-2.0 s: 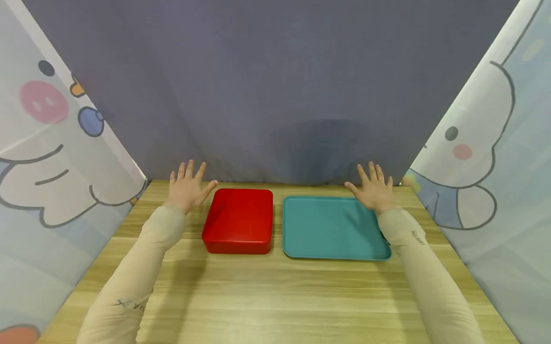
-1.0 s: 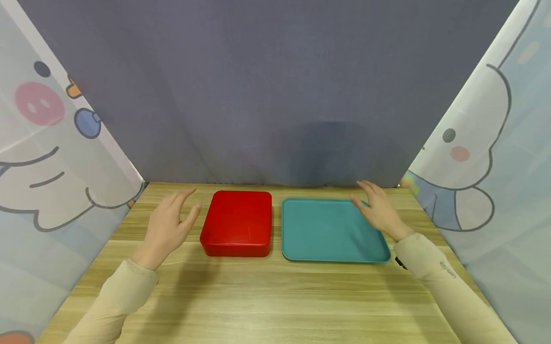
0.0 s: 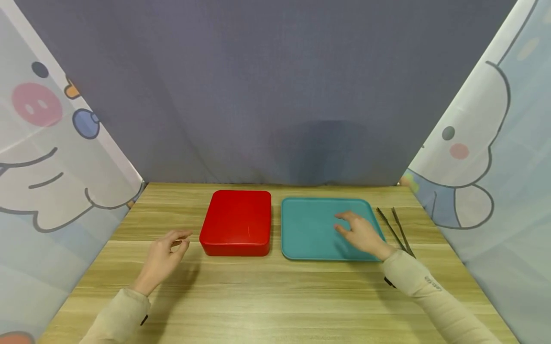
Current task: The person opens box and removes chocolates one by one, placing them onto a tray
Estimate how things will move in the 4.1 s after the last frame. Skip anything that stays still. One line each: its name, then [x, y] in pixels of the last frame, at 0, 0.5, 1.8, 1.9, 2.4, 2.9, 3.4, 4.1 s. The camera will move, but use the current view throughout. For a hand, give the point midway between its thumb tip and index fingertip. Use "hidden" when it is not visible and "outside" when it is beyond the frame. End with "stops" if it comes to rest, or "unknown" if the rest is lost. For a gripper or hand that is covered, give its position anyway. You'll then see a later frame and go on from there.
left hand: [183, 241] [191, 246] [204, 243] [204, 243] [205, 241] [205, 242] [205, 242] [195, 235]
right hand: [336, 224] [322, 232] [274, 222] [272, 222] [271, 220] stops

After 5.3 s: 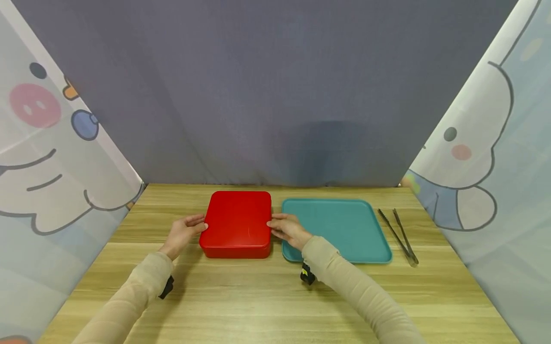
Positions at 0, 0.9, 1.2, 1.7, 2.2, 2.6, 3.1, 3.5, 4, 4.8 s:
red square lid: [237, 219] [236, 217] [237, 221] [236, 229] [236, 240] [233, 253] [232, 269] [233, 281] [230, 292] [230, 298]
left hand: [200, 222] [198, 219] [199, 223] [195, 232] [195, 242] [190, 256] [189, 272] [188, 284] [186, 296] [186, 304]
right hand: [267, 222] [268, 222] [269, 224] [268, 232] [271, 244] [270, 257] [270, 274] [270, 287] [269, 299] [267, 307]

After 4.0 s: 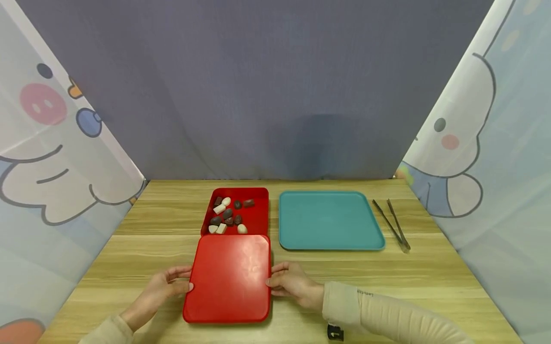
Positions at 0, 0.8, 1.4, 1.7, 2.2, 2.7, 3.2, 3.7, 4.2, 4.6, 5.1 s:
red square lid: [229, 277] [229, 284] [228, 287] stops
left hand: [187, 283] [187, 291] [188, 292] [188, 293] [187, 293] [187, 295] [186, 295] [187, 293] [182, 262] [184, 226] [197, 219]
right hand: [266, 283] [264, 291] [264, 292] [264, 292] [264, 293] [265, 292] [266, 291] [267, 292] [270, 290] [273, 285] [292, 262]

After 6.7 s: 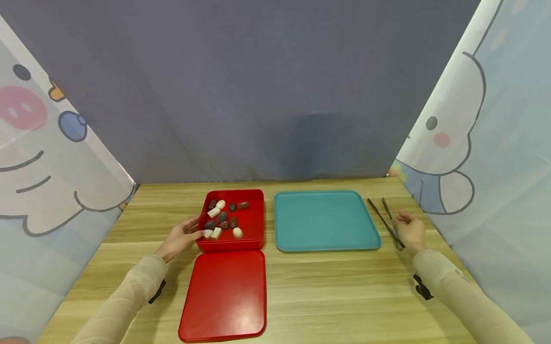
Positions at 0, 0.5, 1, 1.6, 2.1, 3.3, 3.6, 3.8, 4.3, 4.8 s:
metal tongs: [387, 223] [386, 219] [385, 219] [383, 214] [385, 209] [345, 194] [334, 193] [330, 193] [315, 194] [291, 198]
right hand: [402, 218] [397, 230] [395, 232] [396, 229] [398, 222] [357, 205] [345, 204] [340, 203] [325, 203] [301, 207]

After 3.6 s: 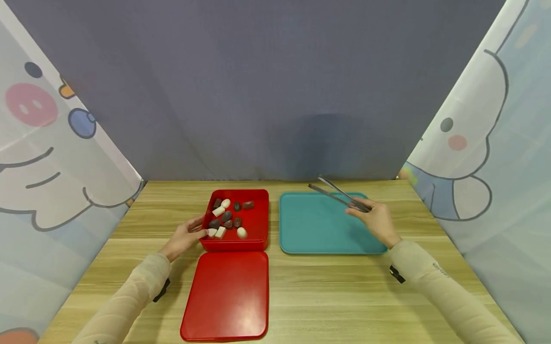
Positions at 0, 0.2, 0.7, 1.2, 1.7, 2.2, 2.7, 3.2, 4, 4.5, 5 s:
metal tongs: [340, 195] [336, 196] [321, 196] [296, 200] [280, 202] [271, 205] [264, 204] stops
right hand: [352, 207] [347, 206] [331, 206] [306, 209] [290, 211] [280, 211] [272, 209] stops

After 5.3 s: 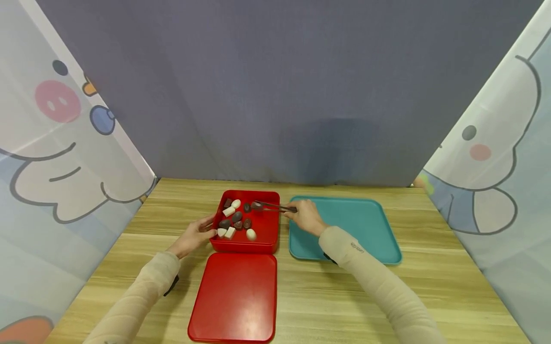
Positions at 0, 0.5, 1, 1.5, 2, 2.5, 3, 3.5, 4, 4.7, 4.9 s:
metal tongs: [275, 207] [281, 204] [294, 198] [303, 199] [312, 199] [319, 202] [323, 205] stops
oblong brown chocolate: [257, 205] [260, 202] [273, 194] [281, 194] [292, 195] [300, 198] [304, 202] stops
right hand: [282, 214] [289, 213] [302, 206] [311, 206] [321, 207] [329, 209] [332, 213] stops

